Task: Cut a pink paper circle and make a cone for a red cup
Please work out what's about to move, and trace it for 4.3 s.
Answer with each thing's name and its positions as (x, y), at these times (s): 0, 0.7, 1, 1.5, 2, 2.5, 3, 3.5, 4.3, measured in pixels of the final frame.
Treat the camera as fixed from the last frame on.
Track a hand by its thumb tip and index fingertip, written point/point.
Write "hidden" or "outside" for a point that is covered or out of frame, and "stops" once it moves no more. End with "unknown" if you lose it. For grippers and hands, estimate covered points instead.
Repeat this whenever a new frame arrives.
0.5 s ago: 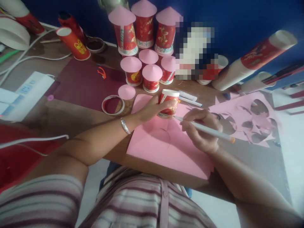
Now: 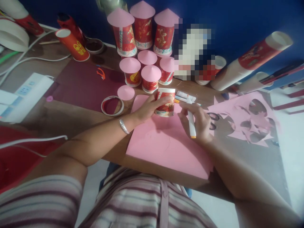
small red patterned paper cup: (165, 103) (166, 100) (168, 100) (170, 98) (166, 102) stops
white marker with orange end: (191, 123) (186, 120) (189, 119) (187, 120) (183, 123) (181, 124) (190, 138) (189, 138) (188, 137)
left hand: (172, 96)/(173, 98) (170, 95)/(170, 93) (168, 93)/(170, 93) (171, 95)/(175, 94) (176, 101)/(170, 102) stops
right hand: (180, 114)/(179, 107) (177, 115)/(177, 112) (180, 112)/(181, 111) (181, 113)/(177, 112) (180, 116)/(173, 115) (178, 117)/(171, 116) (176, 123)/(177, 123) (174, 123)/(175, 126) (174, 122)/(175, 126)

